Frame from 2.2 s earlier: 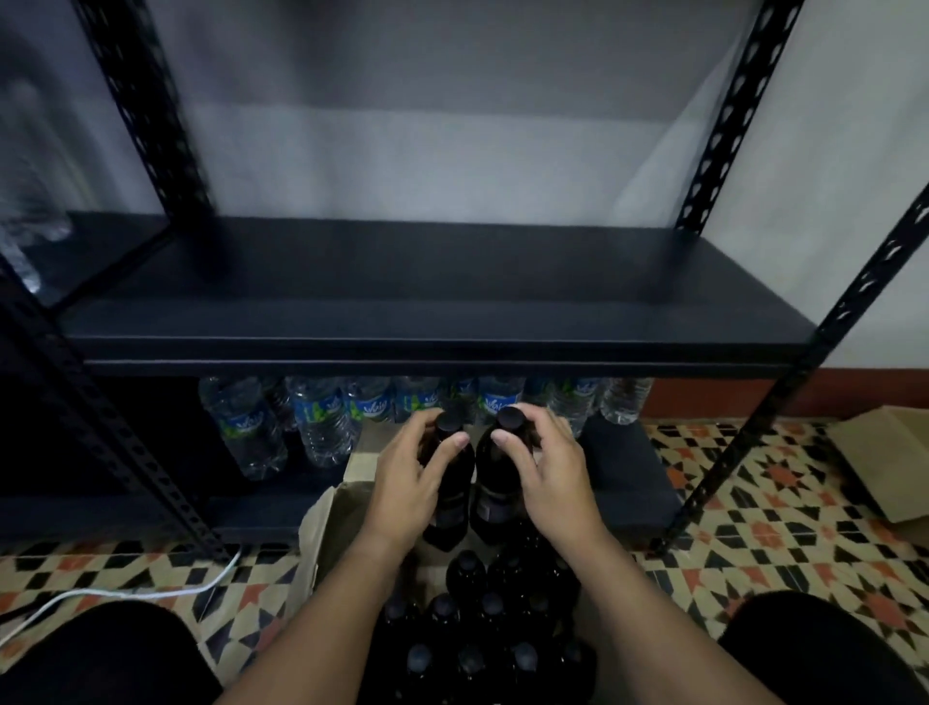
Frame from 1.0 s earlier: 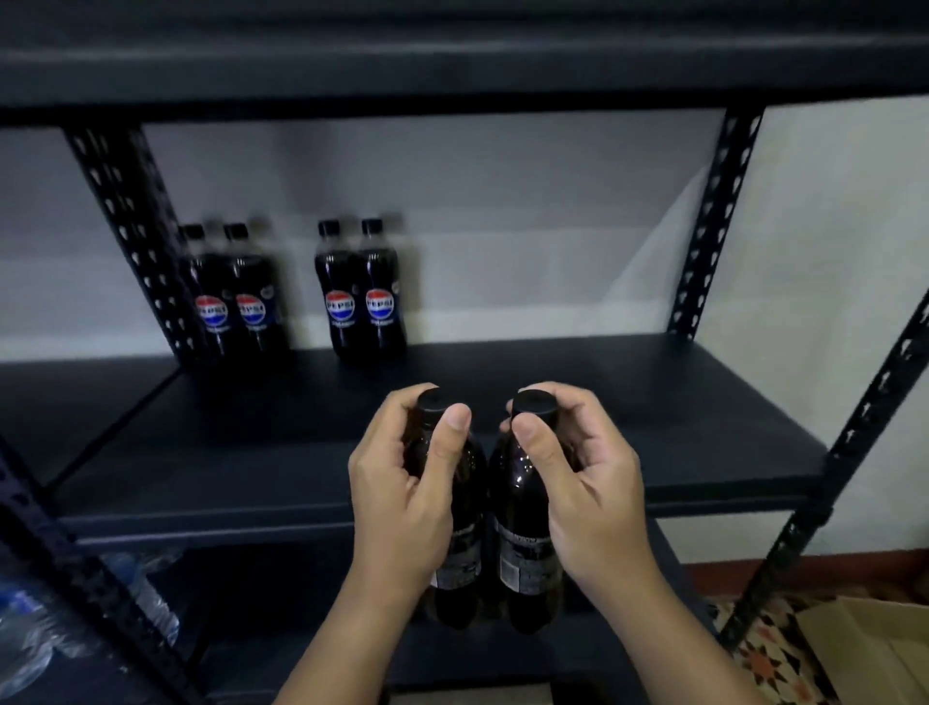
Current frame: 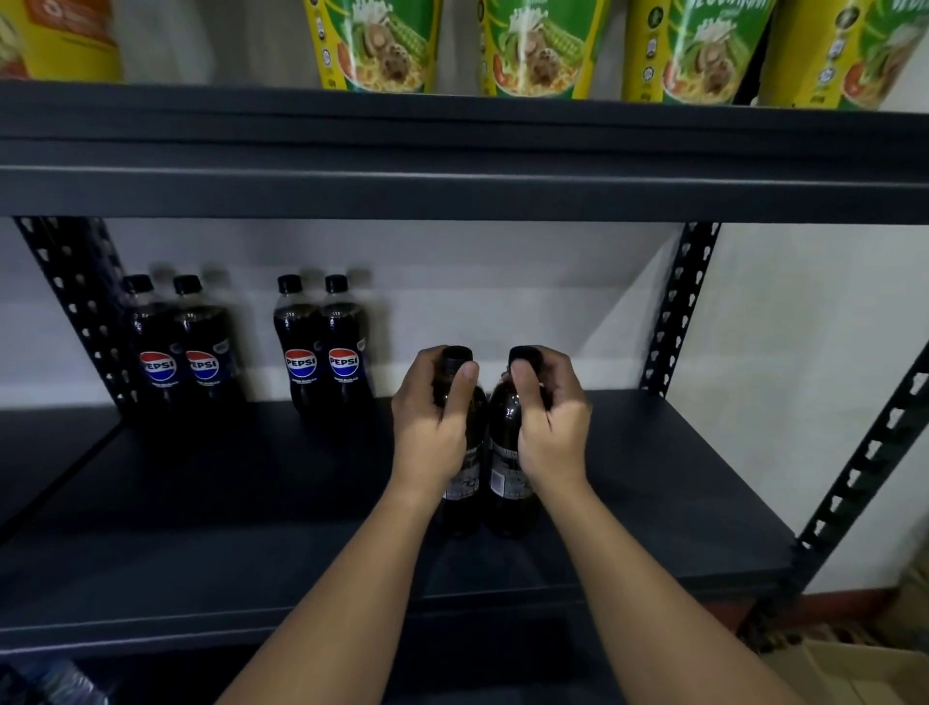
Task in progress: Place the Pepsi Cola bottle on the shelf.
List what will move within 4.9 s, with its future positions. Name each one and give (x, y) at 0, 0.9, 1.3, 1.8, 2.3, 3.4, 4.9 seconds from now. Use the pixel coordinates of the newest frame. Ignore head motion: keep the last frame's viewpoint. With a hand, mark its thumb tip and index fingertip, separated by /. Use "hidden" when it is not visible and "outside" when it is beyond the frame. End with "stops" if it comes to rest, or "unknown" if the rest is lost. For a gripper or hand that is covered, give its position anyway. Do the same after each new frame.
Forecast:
Pepsi bottle with black cap: (460, 445) (456, 417) (453, 416) (452, 417) (455, 416) (460, 412) (451, 346)
Pepsi bottle with black cap: (511, 445) (516, 418) (514, 418) (512, 420) (513, 420) (518, 416) (492, 348)
left hand: (469, 361)/(466, 361) (479, 458)/(438, 426) (457, 450)/(437, 425) (464, 455)/(435, 429) (473, 461)/(433, 434) (473, 463)/(447, 425) (457, 388)/(442, 366)
right hand: (521, 360)/(519, 353) (488, 479)/(536, 444) (500, 475)/(527, 432) (496, 478)/(529, 434) (486, 479)/(532, 451) (500, 475)/(530, 430) (477, 395)/(504, 372)

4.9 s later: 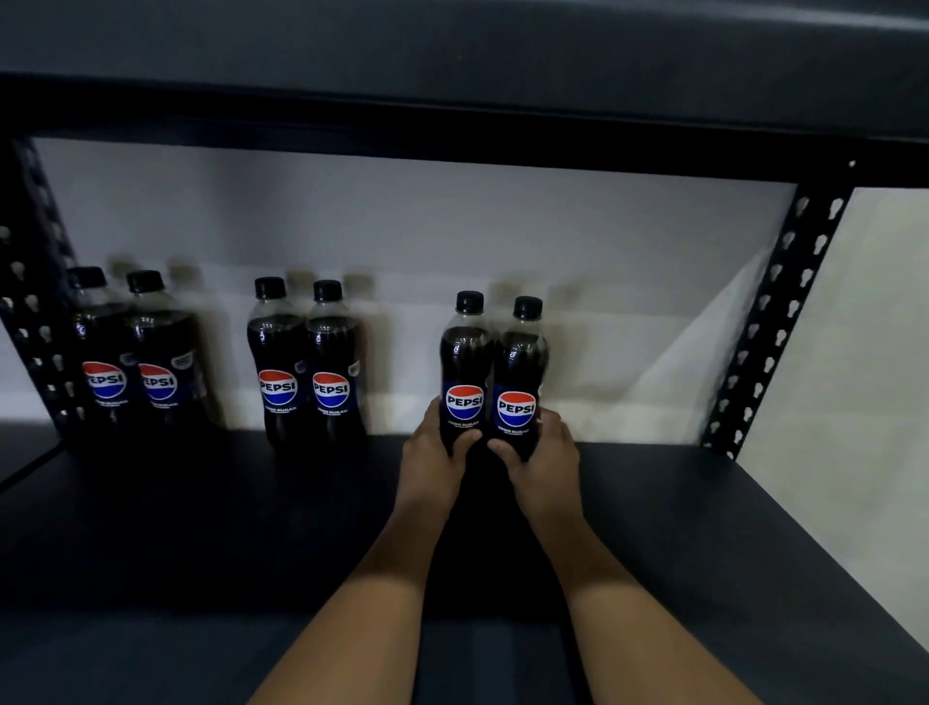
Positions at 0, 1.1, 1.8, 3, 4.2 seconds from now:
Pepsi bottle with black cap: (518, 384) (504, 376) stops
left hand: (470, 432)/(454, 402) (454, 427)/(432, 395) (451, 475)/(428, 427) outside outside
right hand: (496, 442)/(531, 414) (485, 434)/(519, 401) (498, 493)/(531, 454) outside outside

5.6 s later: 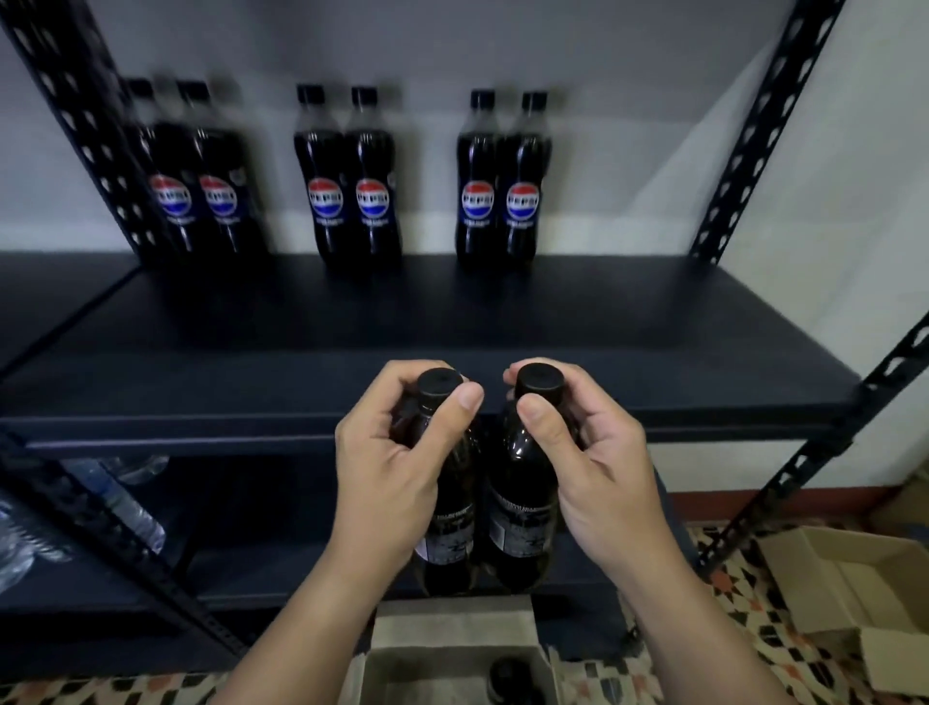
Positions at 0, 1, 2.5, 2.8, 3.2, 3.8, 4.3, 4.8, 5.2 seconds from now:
Pepsi bottle with black cap: (446, 491) (462, 259) (454, 237) (456, 238) (457, 237) (453, 236) (457, 239) (459, 241) (479, 240)
Pepsi bottle with black cap: (523, 486) (532, 238) (529, 233) (528, 236) (529, 236) (523, 233) (526, 236) (529, 234) (548, 236)
left hand: (472, 388)/(462, 390) (486, 142)/(481, 159) (479, 289)/(431, 255) (472, 289)/(443, 268) (485, 298)/(436, 265) (481, 296)/(430, 266) (481, 302)/(435, 268) (468, 308)/(439, 268) (490, 311)/(461, 267)
right hand: (523, 399)/(509, 377) (538, 148)/(523, 151) (495, 323)/(549, 273) (503, 322)/(545, 276) (495, 325)/(548, 285) (494, 321)/(543, 289) (496, 322)/(543, 279) (497, 321)/(545, 267) (522, 318)/(557, 277)

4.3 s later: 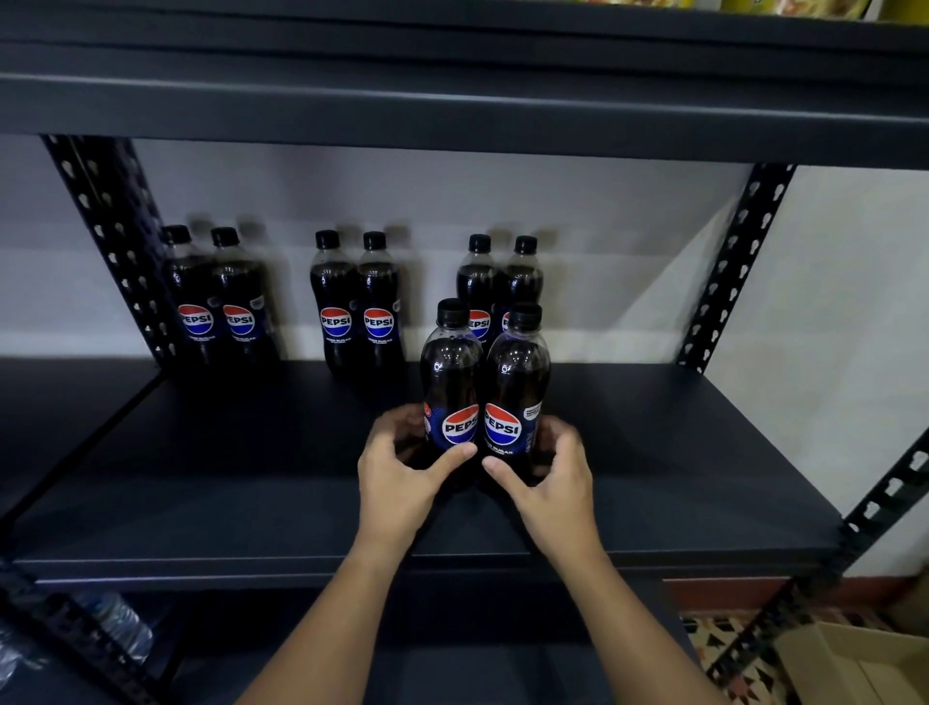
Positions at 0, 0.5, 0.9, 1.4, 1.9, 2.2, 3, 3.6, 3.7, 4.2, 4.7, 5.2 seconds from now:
Pepsi bottle with black cap: (453, 392) (456, 390) (474, 388) (573, 351) (613, 320) (628, 313) (639, 308) stops
Pepsi bottle with black cap: (515, 397) (518, 394) (536, 391) (628, 354) (665, 321) (675, 314) (683, 309) stops
left hand: (474, 448)/(433, 411) (463, 450)/(437, 409) (484, 450)/(457, 407) (576, 401)/(548, 370) (617, 367)/(591, 340) (631, 359)/(606, 333) (646, 356)/(623, 330) (643, 359)/(618, 325) (639, 364)/(610, 334) (604, 414)/(583, 398) (484, 375)/(456, 353) (477, 359)/(462, 333)
right hand: (490, 462)/(534, 418) (491, 461)/(536, 405) (514, 454)/(548, 412) (605, 407)/(626, 376) (643, 367)/(659, 343) (653, 358)/(669, 339) (661, 353)/(679, 338) (655, 372)/(687, 344) (657, 379)/(686, 348) (613, 423)/(633, 404) (520, 394)/(547, 375) (512, 366)/(526, 345)

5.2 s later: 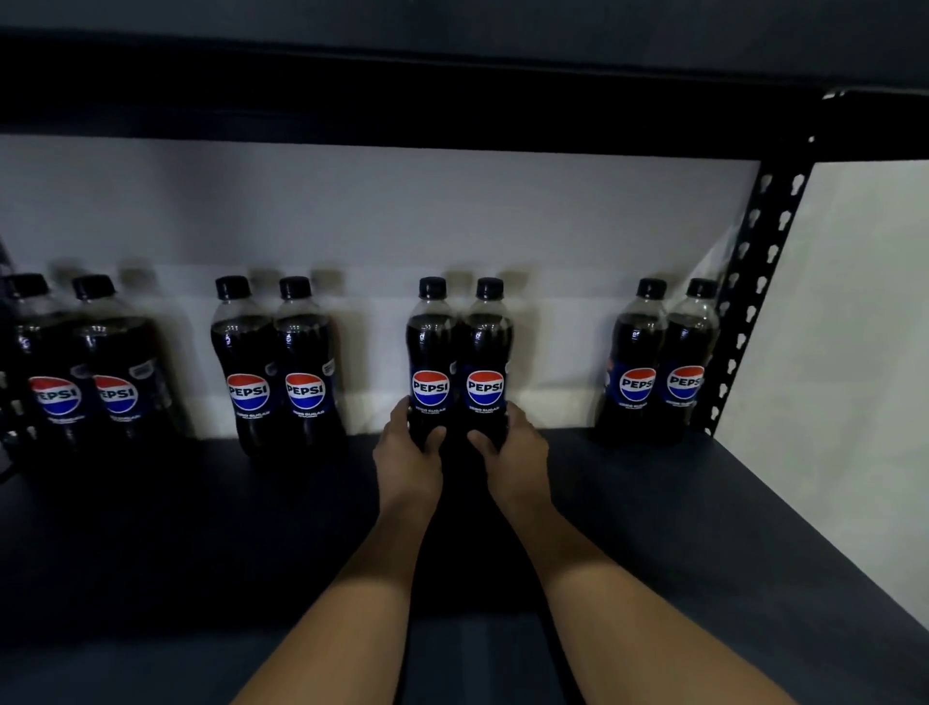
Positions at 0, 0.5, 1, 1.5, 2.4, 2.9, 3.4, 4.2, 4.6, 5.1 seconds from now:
Pepsi bottle with black cap: (431, 366) (449, 365) (453, 355) stops
left hand: (436, 432)/(417, 398) (454, 432)/(433, 400) (461, 485)/(442, 464) outside outside outside outside outside outside (196, 513)/(226, 491)
right hand: (480, 438)/(497, 410) (501, 436)/(515, 408) (509, 491)/(536, 460) outside outside outside outside outside outside (329, 529)/(364, 469)

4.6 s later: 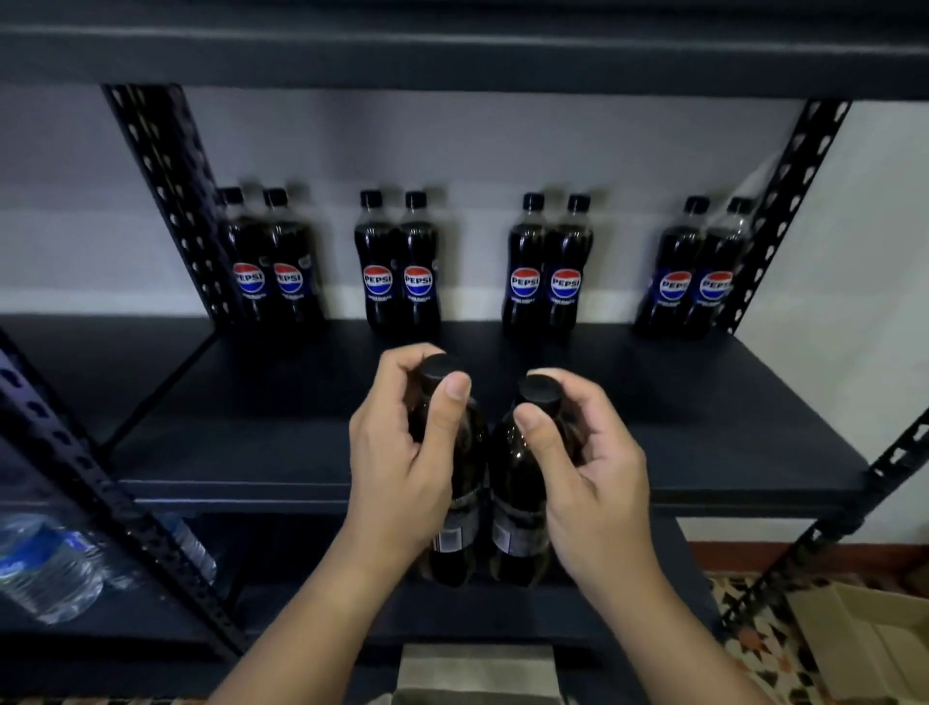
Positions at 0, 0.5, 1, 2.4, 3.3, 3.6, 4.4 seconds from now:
Pepsi bottle with black cap: (451, 477) (451, 396) (459, 354) (454, 351) (454, 350) (454, 348) (456, 342)
Pepsi bottle with black cap: (523, 484) (511, 395) (510, 352) (515, 353) stops
left hand: (457, 374)/(456, 371) (457, 300)/(452, 301) (462, 274)/(459, 270) (456, 386)/(441, 360) (463, 397)/(439, 368) (478, 400)/(441, 364) (471, 398)/(439, 361)
right hand: (527, 407)/(528, 385) (514, 311)/(520, 294) (510, 279)/(520, 261) (498, 405)/(528, 368) (497, 409)/(536, 366) (494, 410)/(532, 366) (500, 403)/(534, 356)

